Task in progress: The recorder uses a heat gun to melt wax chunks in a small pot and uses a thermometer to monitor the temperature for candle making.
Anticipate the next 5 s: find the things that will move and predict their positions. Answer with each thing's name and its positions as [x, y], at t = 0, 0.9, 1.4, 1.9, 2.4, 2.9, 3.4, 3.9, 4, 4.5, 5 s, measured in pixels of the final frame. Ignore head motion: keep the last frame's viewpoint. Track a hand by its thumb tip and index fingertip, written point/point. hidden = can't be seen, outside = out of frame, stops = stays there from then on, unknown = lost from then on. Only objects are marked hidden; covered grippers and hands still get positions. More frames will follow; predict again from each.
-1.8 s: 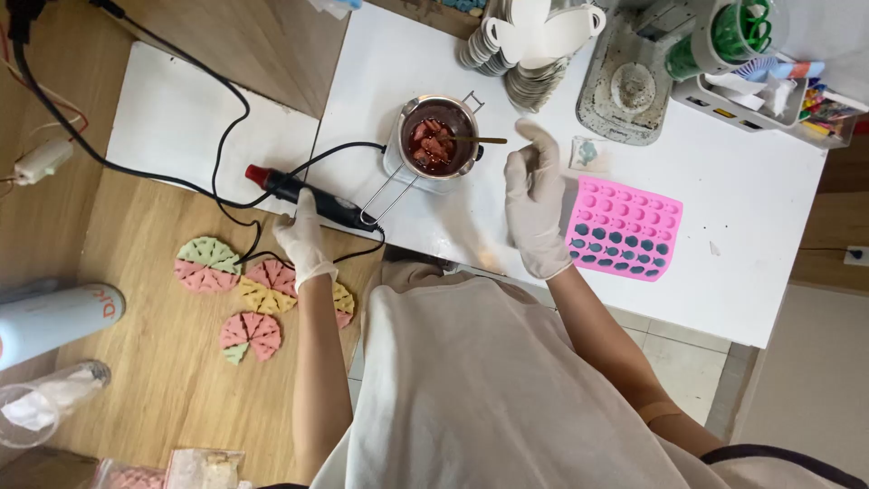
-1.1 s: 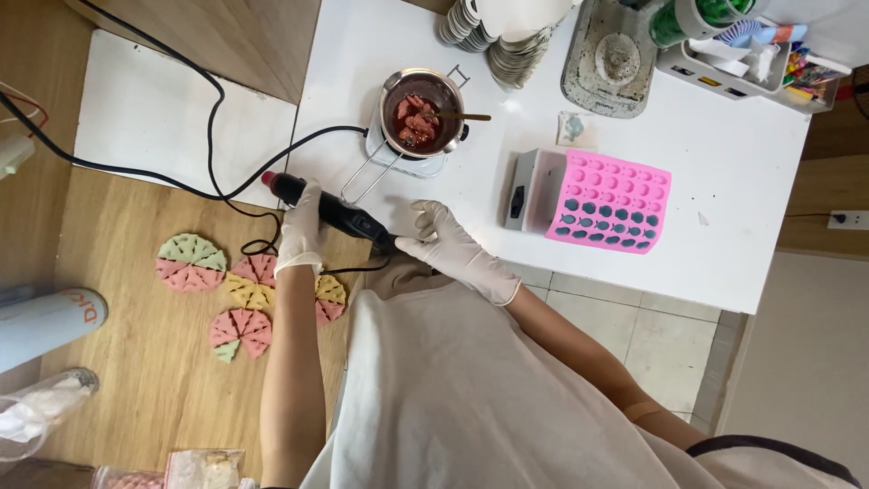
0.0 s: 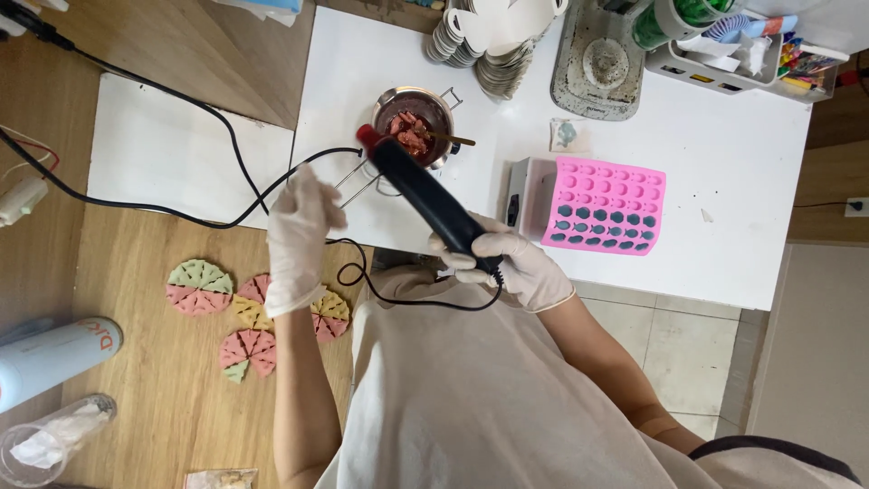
black heat gun with red nozzle: [425, 194] [438, 165] [438, 169] [432, 173] [445, 175] [449, 175] [450, 172] [451, 166] [449, 169] [448, 176] [438, 173]
steel melting pot with wire handle: [414, 128] [403, 145] [406, 144] [405, 144] [408, 139] [408, 139] [408, 139] [408, 139] [408, 139] [408, 139] [401, 145]
left hand: [308, 169]/[336, 195] [362, 211]/[353, 171] [375, 209]/[339, 167] [372, 206]/[349, 172] [340, 110]/[336, 100] [387, 96]/[385, 94] [381, 87]/[380, 84] [392, 76]/[390, 84] [396, 108]/[388, 109] [380, 130]/[377, 126] [369, 222]/[344, 178]
right hand: [477, 252]/[435, 221] [461, 168]/[444, 186] [458, 170]/[443, 185] [452, 176]/[437, 184] [462, 178]/[446, 184] [471, 178]/[448, 178] [468, 169]/[446, 170] [472, 170]/[451, 172] [470, 174]/[449, 175] [473, 185]/[454, 189] [460, 172]/[446, 196]

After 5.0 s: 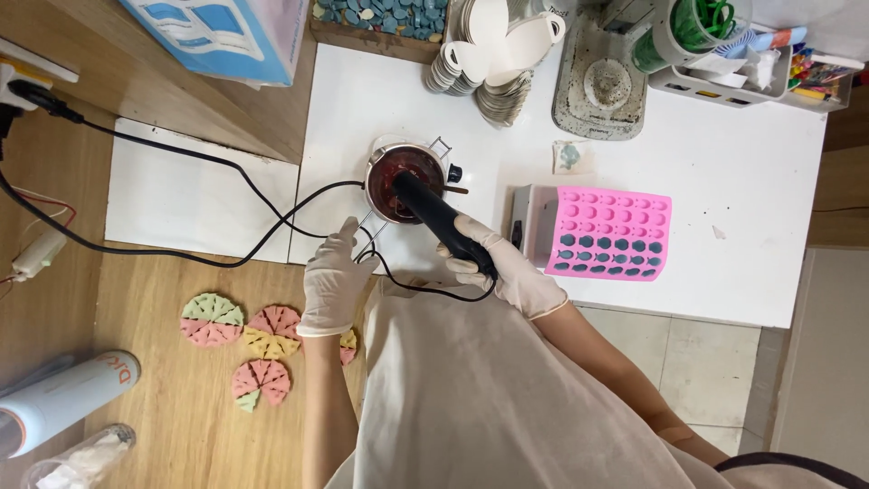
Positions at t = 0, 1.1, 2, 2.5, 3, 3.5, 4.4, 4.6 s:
left hand: [375, 261]/[350, 219] [360, 265]/[345, 224] [328, 248]/[330, 213] [305, 238]/[322, 200] stops

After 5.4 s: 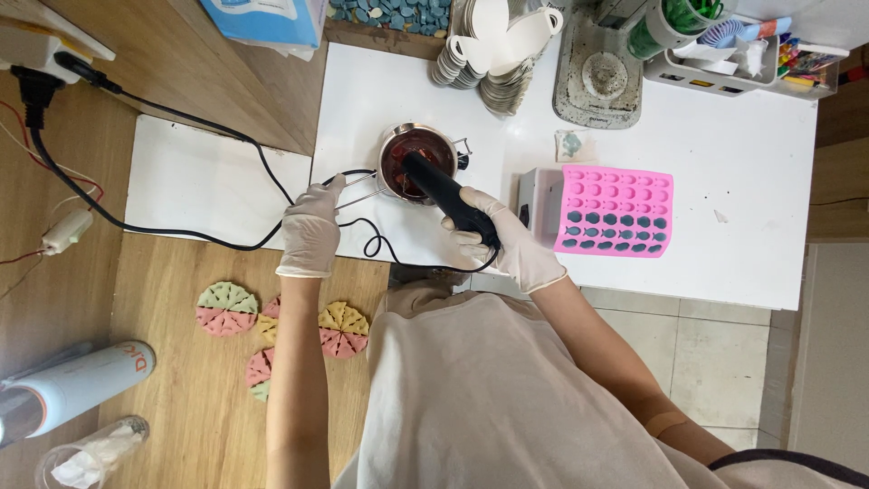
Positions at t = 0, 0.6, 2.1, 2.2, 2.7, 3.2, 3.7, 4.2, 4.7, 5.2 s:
black heat gun with red nozzle: [448, 197] [449, 200] [467, 189] [464, 188] [455, 188] [457, 184] [456, 189] [458, 196] [476, 185] [477, 186]
left hand: [322, 211]/[337, 178] [326, 209]/[339, 177] [380, 232]/[382, 223] [385, 235]/[388, 227] [393, 235]/[392, 231] [394, 238]/[387, 244] [393, 245]/[380, 260] [405, 251]/[392, 260] stops
right hand: [465, 192]/[450, 201] [468, 194]/[453, 205] [485, 184]/[467, 214] [483, 183]/[465, 212] [473, 183]/[458, 209] [474, 177]/[456, 213] [473, 181]/[458, 213] [478, 193]/[461, 224] [498, 185]/[480, 209] [498, 182]/[479, 209]

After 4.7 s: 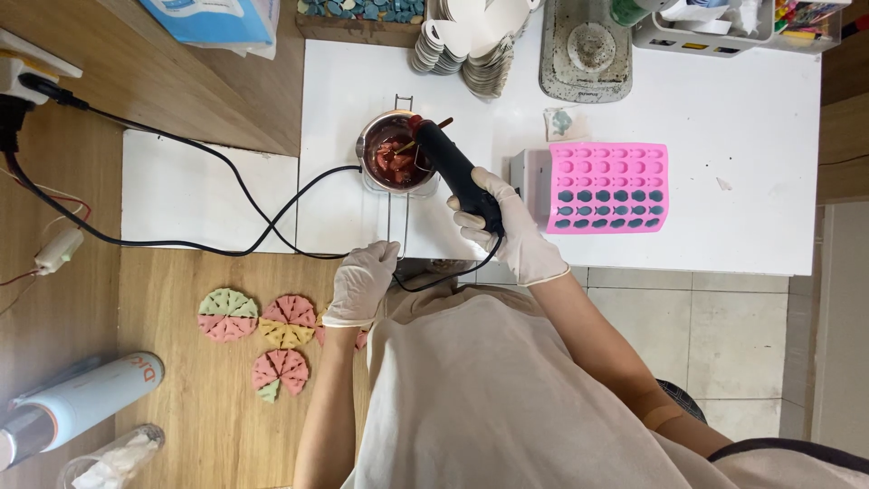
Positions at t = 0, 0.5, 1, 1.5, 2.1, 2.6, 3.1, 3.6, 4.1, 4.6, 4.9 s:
black heat gun with red nozzle: [458, 174] [457, 174] [458, 173] [456, 175] [456, 175] [456, 175] [456, 176] [456, 176] [449, 174] [437, 180] [441, 176]
left hand: [398, 251]/[388, 255] [399, 248]/[389, 256] [401, 248]/[392, 251] [401, 254]/[393, 254] [406, 251]/[397, 257] [399, 262]/[399, 249] [397, 261]/[397, 250] [407, 256]/[397, 257] [409, 254]/[395, 259] [412, 255]/[402, 257] [414, 259]/[408, 256]
right hand: [479, 172]/[463, 198] [478, 169]/[462, 198] [478, 169]/[462, 193] [477, 172]/[464, 189] [476, 172]/[463, 192] [478, 171]/[462, 191] [478, 172]/[462, 190] [476, 172]/[461, 188] [470, 170]/[456, 188] [458, 173]/[442, 190] [460, 172]/[444, 187]

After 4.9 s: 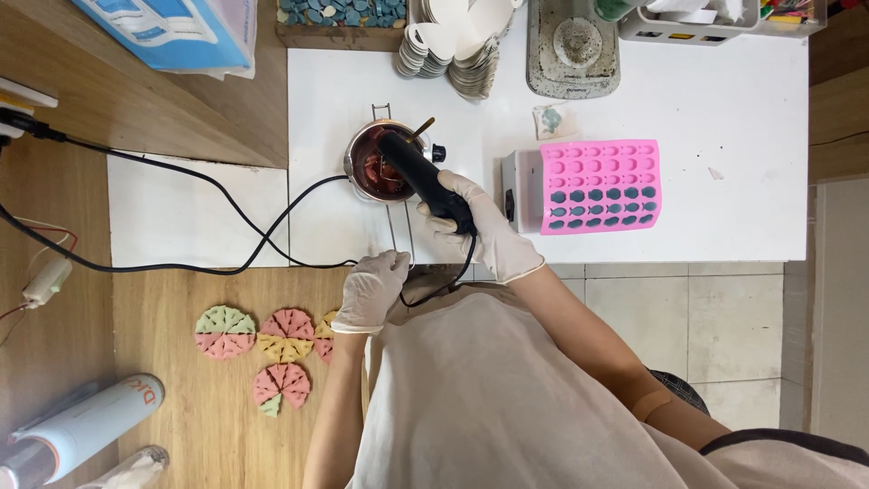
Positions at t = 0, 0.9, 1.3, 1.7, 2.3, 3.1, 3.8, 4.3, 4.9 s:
black heat gun with red nozzle: [425, 179] [427, 193] [457, 198] [451, 188] [447, 183] [447, 189] [448, 189] [464, 186] [471, 202]
steel melting pot with wire handle: [386, 160] [389, 161] [382, 162] [383, 164] [402, 167] [407, 179] [413, 174] [410, 168] [422, 166]
left hand: [404, 262]/[398, 259] [396, 263]/[401, 246] [432, 238]/[436, 253] [449, 226]/[458, 248] [493, 231]/[491, 240] [501, 234]/[493, 227] [501, 229]/[498, 227] [475, 234]/[488, 248] [355, 230]/[349, 225]
right hand: [444, 175]/[429, 189] [445, 183]/[430, 205] [480, 195]/[462, 221] [475, 185]/[460, 205] [473, 178]/[460, 195] [472, 182]/[456, 200] [473, 181]/[460, 198] [488, 175]/[474, 191] [493, 190]/[480, 219]

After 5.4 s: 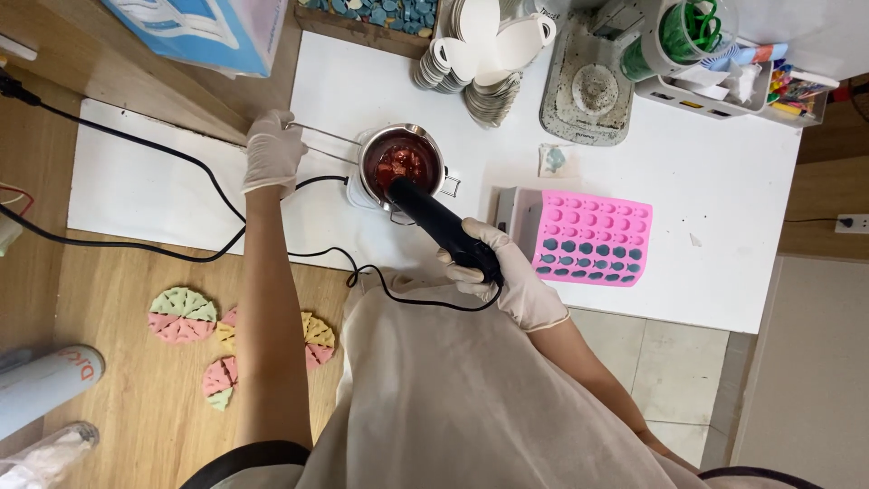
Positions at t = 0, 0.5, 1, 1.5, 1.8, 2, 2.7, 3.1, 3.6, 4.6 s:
black heat gun with red nozzle: [443, 227] [442, 227] [438, 223] [435, 222] [440, 209] [446, 204] [457, 193] [448, 194] [432, 207] [446, 193]
left hand: [298, 128]/[293, 115] [315, 88]/[313, 79] [332, 78]/[332, 67] stops
right hand: [467, 221]/[451, 245] [466, 219]/[454, 247] [465, 215]/[451, 248] [461, 215]/[446, 238] [465, 203]/[445, 220] [474, 195]/[448, 214] [484, 188]/[458, 204] [478, 186]/[453, 205] [458, 198]/[440, 214] [475, 184]/[451, 203]

